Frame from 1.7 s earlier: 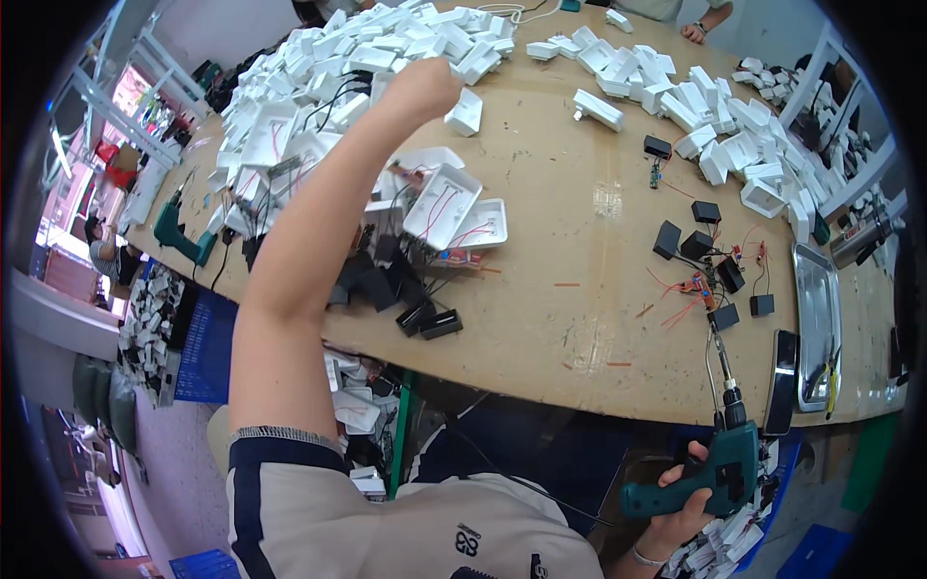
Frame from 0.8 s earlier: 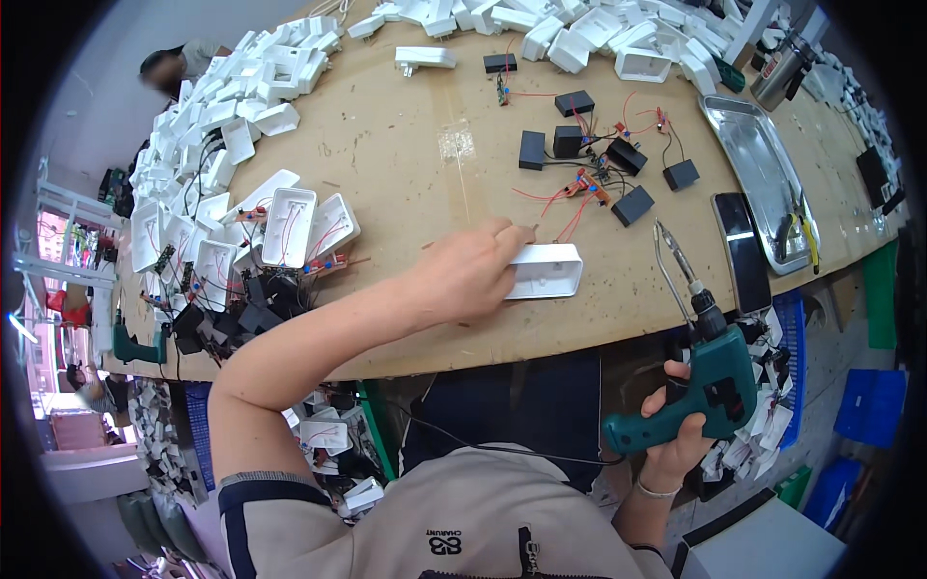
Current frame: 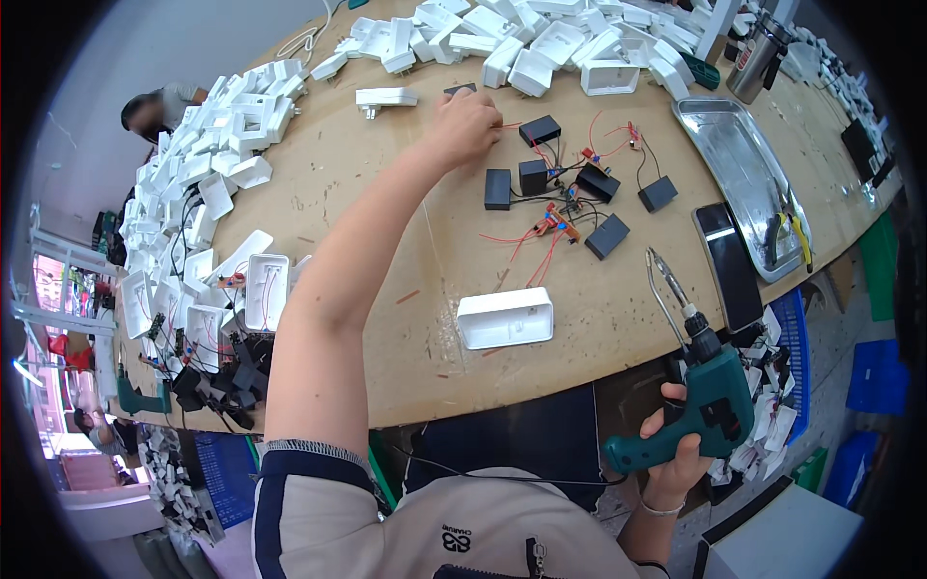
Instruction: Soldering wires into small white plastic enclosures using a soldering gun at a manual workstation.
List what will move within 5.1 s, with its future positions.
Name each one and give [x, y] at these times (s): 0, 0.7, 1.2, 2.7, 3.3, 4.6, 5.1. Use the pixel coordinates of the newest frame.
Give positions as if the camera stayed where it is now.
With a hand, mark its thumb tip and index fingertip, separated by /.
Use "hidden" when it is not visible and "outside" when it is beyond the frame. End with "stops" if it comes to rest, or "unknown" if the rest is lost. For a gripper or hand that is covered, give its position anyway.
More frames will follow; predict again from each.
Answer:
green soldering gun: [714, 398] [700, 387] [530, 367] [616, 339] hidden [645, 445] [633, 430]
white plastic enclosure: [505, 318] [505, 318] [505, 318] [518, 297] hidden [536, 290] [542, 290]
black module with circuit board and red wires: [459, 91] [349, 221] [393, 336] [386, 377] [394, 381] [400, 373] [401, 372]
left hand: [496, 136]/[494, 122] [322, 112]/[328, 112] [332, 279]/[342, 271] [497, 354]/[499, 345] [507, 371]/[510, 359] [512, 314]/[511, 307] [512, 313]/[511, 308]
right hand: [697, 440]/[703, 375] [689, 432]/[677, 360] [552, 409]/[507, 323] [633, 369]/[597, 301] unknown

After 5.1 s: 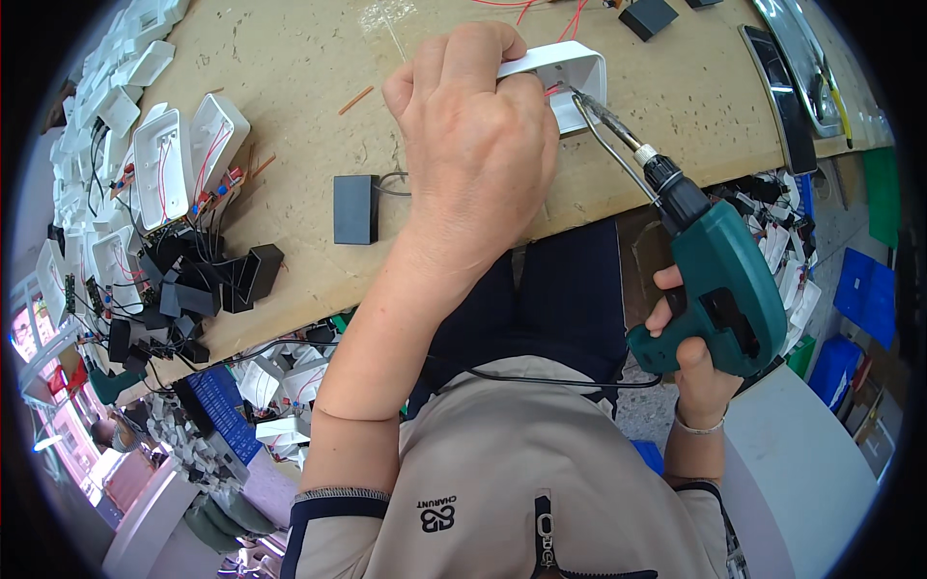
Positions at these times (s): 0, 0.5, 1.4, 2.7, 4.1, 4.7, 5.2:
green soldering gun: [724, 279] [724, 263] [724, 263] [730, 273] [768, 313] [753, 302] [743, 269]
white plastic enclosure: [555, 84] [554, 85] [554, 85] [551, 84] [525, 89] [547, 84] [556, 81]
black module with circuit board and red wires: [356, 210] [356, 209] [355, 209] [354, 208] [357, 209] [362, 207] [372, 200]
left hand: [528, 98]/[526, 90] [528, 99]/[527, 92] [529, 99]/[522, 105] [543, 98]/[537, 88] [525, 151]/[545, 130] [530, 95]/[529, 98] [531, 86]/[530, 83]
right hand: [693, 352]/[688, 254] [688, 336]/[692, 245] [667, 336]/[700, 248] [693, 349]/[707, 248] [742, 386]/[742, 273] [722, 379]/[727, 262] [718, 347]/[716, 237]

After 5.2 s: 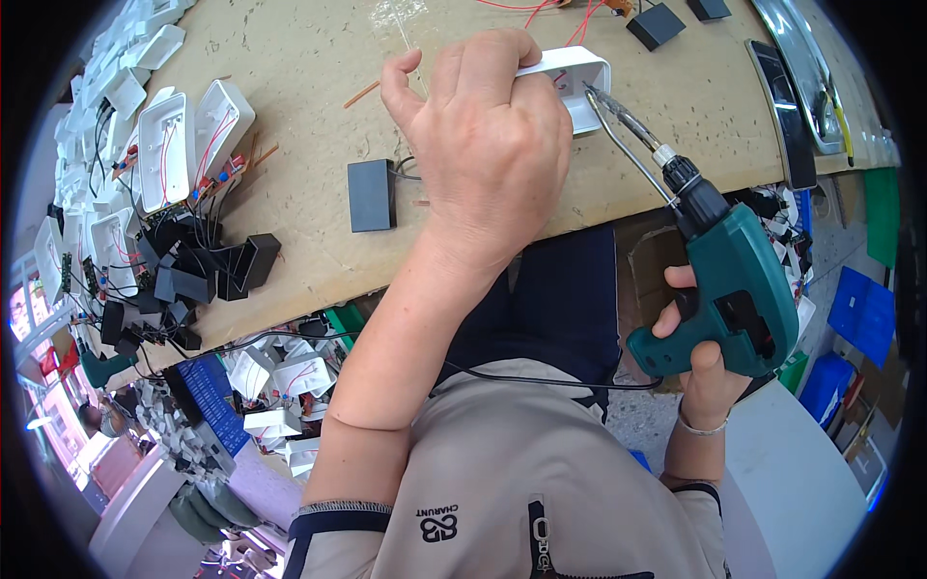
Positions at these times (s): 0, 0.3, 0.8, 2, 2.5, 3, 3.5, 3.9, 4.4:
green soldering gun: [737, 279] [736, 265] [737, 252] [735, 252] [734, 257] [730, 253] [755, 309] [774, 308] [782, 308]
white plastic enclosure: [559, 85] [556, 84] [557, 85] [561, 85] [561, 86] [561, 84] [561, 82] [573, 101] [457, 42]
black module with circuit board and red wires: [371, 195] [368, 197] [370, 196] [369, 196] [370, 196] [371, 194] [373, 191] [391, 186] hidden
right hand: [710, 355]/[712, 247] [707, 343]/[711, 233] [699, 333]/[709, 227] [688, 331]/[707, 237] [686, 342]/[718, 229] [683, 336]/[713, 227] [707, 387]/[719, 270] [743, 372]/[744, 277] [753, 366]/[762, 279]

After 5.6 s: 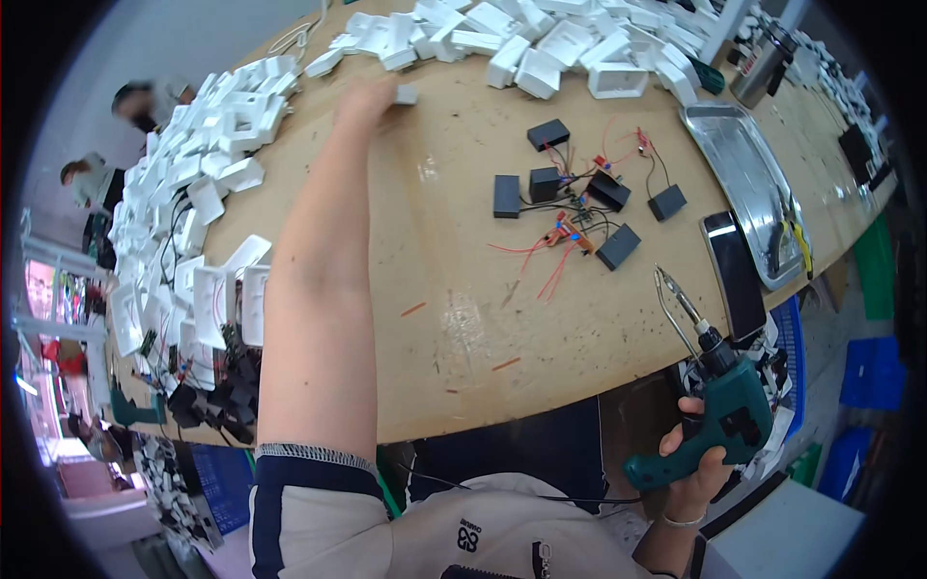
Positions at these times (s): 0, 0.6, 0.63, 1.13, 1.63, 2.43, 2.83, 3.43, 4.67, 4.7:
green soldering gun: [734, 410] [748, 409] [748, 414] [742, 435] [744, 420] [622, 353] [635, 352] [627, 337] [645, 464] [645, 464]
white plastic enclosure: [400, 96] [537, 325] [539, 327] [517, 318] [517, 318] [517, 318] [517, 318] [530, 333] [537, 323] [536, 323]
black module with circuit board and red wires: [607, 191] [607, 191] [607, 191] [607, 191] [523, 192] [399, 374] stops
left hand: [391, 78]/[367, 90] [498, 322]/[527, 284] [507, 333]/[532, 294] [545, 249]/[572, 258] [462, 119]/[470, 106] [510, 382]/[516, 374] [508, 380]/[512, 372] [524, 377]/[527, 372] [548, 317]/[541, 318] [546, 318]/[540, 318]
right hand: [721, 454]/[721, 384] [735, 462]/[733, 381] [734, 467]/[733, 384] [727, 487]/[732, 408] [734, 469]/[729, 394] [651, 400]/[587, 328] [658, 393]/[598, 332] [642, 369]/[608, 311] [611, 511]/[630, 440] [610, 509]/[629, 440]

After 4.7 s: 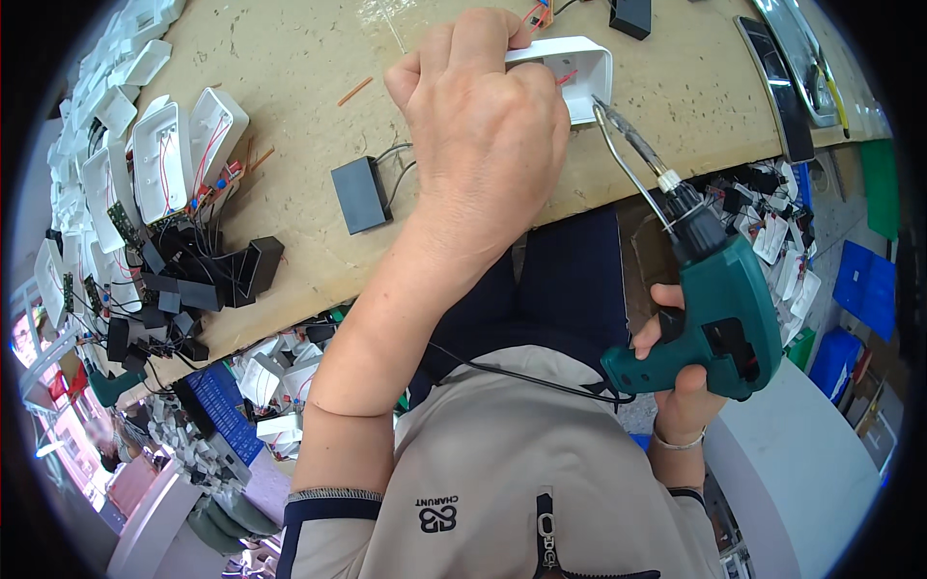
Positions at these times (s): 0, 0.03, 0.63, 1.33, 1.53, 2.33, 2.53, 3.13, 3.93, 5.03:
green soldering gun: [727, 308] [727, 308] [719, 281] [714, 266] [712, 266] [718, 272] [720, 276] [726, 287] [756, 325] [750, 317]
left hand: [575, 63]/[564, 62] [572, 65]/[561, 63] [569, 66]/[558, 60] [559, 77]/[549, 73] [568, 61]/[556, 56] [557, 75]/[550, 67] [561, 60]/[554, 53] [563, 65]/[555, 55] [542, 103]/[540, 94] [545, 84]/[546, 77]
right hand: [696, 382]/[693, 273] [695, 379]/[691, 272] [681, 357]/[689, 256] [660, 337]/[684, 260] [644, 337]/[685, 262] [655, 348]/[700, 254] unknown

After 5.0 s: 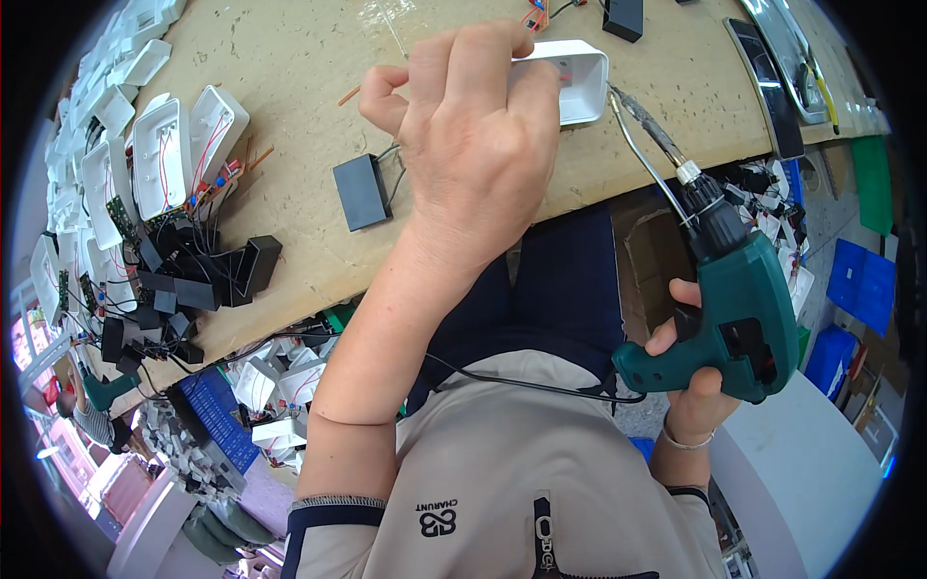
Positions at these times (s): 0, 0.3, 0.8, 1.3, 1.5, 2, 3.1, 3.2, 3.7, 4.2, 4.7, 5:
green soldering gun: [744, 307] [731, 285] [729, 258] [730, 240] [730, 237] [730, 235] [728, 240] [728, 240] [744, 273] [740, 269] [729, 243] [727, 238]
left hand: [537, 84]/[537, 78] [551, 71]/[551, 63] [524, 82]/[525, 89] [533, 77]/[531, 78] stops
right hand: [709, 386]/[714, 268] [700, 362]/[699, 255] [700, 332]/[697, 228] [702, 319]/[700, 219] [697, 315]/[701, 218] [694, 309]/[701, 224] [690, 314]/[704, 217] [690, 316]/[703, 218] [706, 353]/[708, 245] [707, 345]/[714, 238] [694, 312]/[706, 216] [690, 309]/[704, 218]

